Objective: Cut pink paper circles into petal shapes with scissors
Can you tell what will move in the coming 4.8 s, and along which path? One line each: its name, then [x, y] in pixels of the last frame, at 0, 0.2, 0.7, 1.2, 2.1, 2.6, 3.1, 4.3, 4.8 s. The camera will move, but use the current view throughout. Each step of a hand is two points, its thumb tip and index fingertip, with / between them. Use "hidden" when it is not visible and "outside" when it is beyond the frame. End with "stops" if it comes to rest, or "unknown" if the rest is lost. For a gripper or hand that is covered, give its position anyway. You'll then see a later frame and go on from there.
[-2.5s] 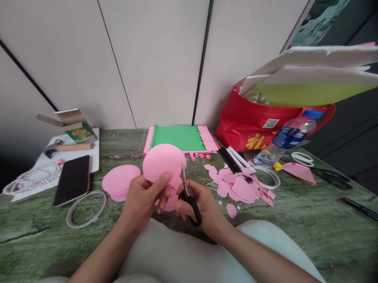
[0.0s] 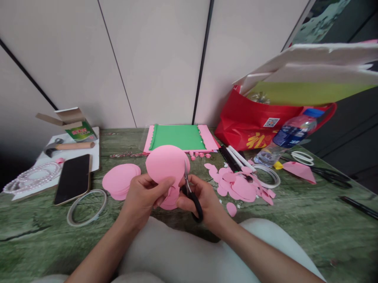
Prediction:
left hand: [175, 179]/[166, 193] [172, 178]/[164, 192] [172, 174]/[168, 188] [175, 180]/[168, 193] [172, 178]/[165, 192] [173, 173]/[167, 189] [178, 182]/[167, 194] [173, 176]/[167, 186] [174, 180]/[169, 192]
right hand: [173, 208]/[181, 189] [172, 206]/[181, 191] [168, 207]/[178, 194] [170, 206]/[181, 186] [171, 205]/[180, 189] [168, 208]/[175, 197] [170, 211]/[180, 188] [172, 206]/[180, 193] [169, 213]/[179, 193]

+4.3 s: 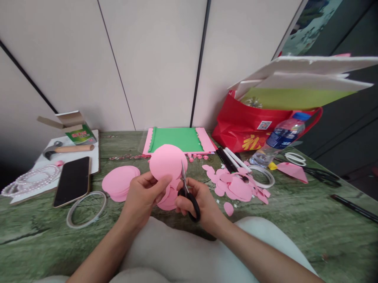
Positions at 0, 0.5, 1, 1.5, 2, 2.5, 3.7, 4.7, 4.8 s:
left hand: [172, 176]/[167, 185] [174, 180]/[168, 192] [175, 182]/[170, 191] [171, 177]/[167, 189] [172, 175]/[169, 182] [176, 181]/[171, 192] [171, 176]/[166, 187] [174, 179]/[168, 190] [173, 179]/[168, 190]

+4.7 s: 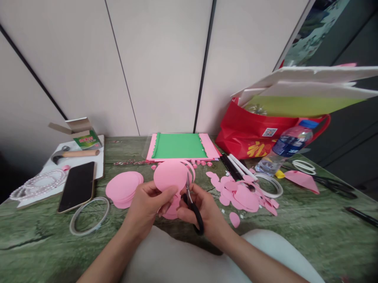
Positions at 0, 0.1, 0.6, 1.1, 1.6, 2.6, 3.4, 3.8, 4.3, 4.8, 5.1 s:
left hand: [179, 187]/[173, 198] [178, 186]/[173, 198] [177, 185]/[171, 197] [177, 185]/[171, 199] [178, 187]/[169, 201] [178, 188]/[172, 201] [179, 189]/[168, 206] [180, 189]/[168, 205] [177, 185]/[171, 201] stops
right hand: [173, 219]/[183, 197] [174, 219]/[183, 198] [173, 217]/[182, 202] [171, 222]/[181, 203] [172, 221]/[179, 197] [171, 224]/[181, 202] [172, 224]/[179, 200] [173, 223]/[181, 201] [173, 222]/[181, 205] [172, 223]/[179, 198] [172, 225]/[181, 200]

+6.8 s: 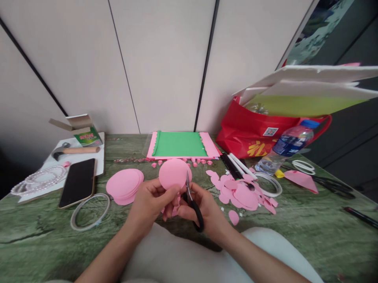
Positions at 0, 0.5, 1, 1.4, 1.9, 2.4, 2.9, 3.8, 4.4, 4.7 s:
left hand: [182, 187]/[179, 199] [180, 185]/[175, 198] [178, 182]/[172, 198] [180, 186]/[175, 199] [179, 184]/[174, 197] [175, 181]/[171, 192] [181, 188]/[172, 202] [179, 186]/[175, 194] [176, 181]/[172, 193] [178, 185]/[173, 197]
right hand: [175, 218]/[183, 197] [175, 214]/[183, 200] [174, 213]/[181, 203] [174, 215]/[182, 196] [176, 215]/[184, 199] [178, 209]/[183, 202] [173, 221]/[178, 201] [174, 223]/[182, 203] [173, 217]/[179, 207] [171, 222]/[179, 204]

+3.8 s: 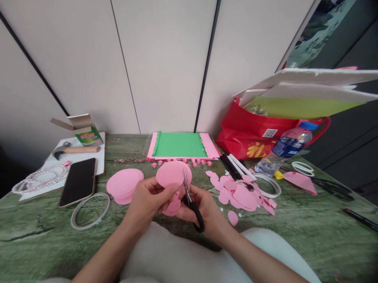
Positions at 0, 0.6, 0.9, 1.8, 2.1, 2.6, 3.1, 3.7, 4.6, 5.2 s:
right hand: [173, 222]/[182, 203] [172, 216]/[179, 207] [170, 221]/[179, 204] [172, 218]/[180, 203] [173, 215]/[180, 204] [173, 219]/[178, 200] [174, 220]/[181, 202] [173, 213]/[180, 206] [172, 221]/[180, 201] [173, 215]/[181, 203]

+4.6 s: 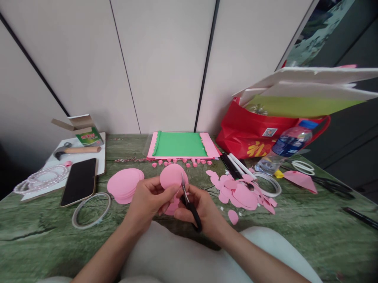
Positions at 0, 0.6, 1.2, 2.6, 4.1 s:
pink paper circle: [172, 177] [172, 174] [170, 174] [170, 174] [170, 169]
left hand: [179, 186]/[176, 196] [179, 186]/[171, 194] [176, 182]/[170, 193] [176, 181]/[170, 193] [169, 176]/[165, 185]

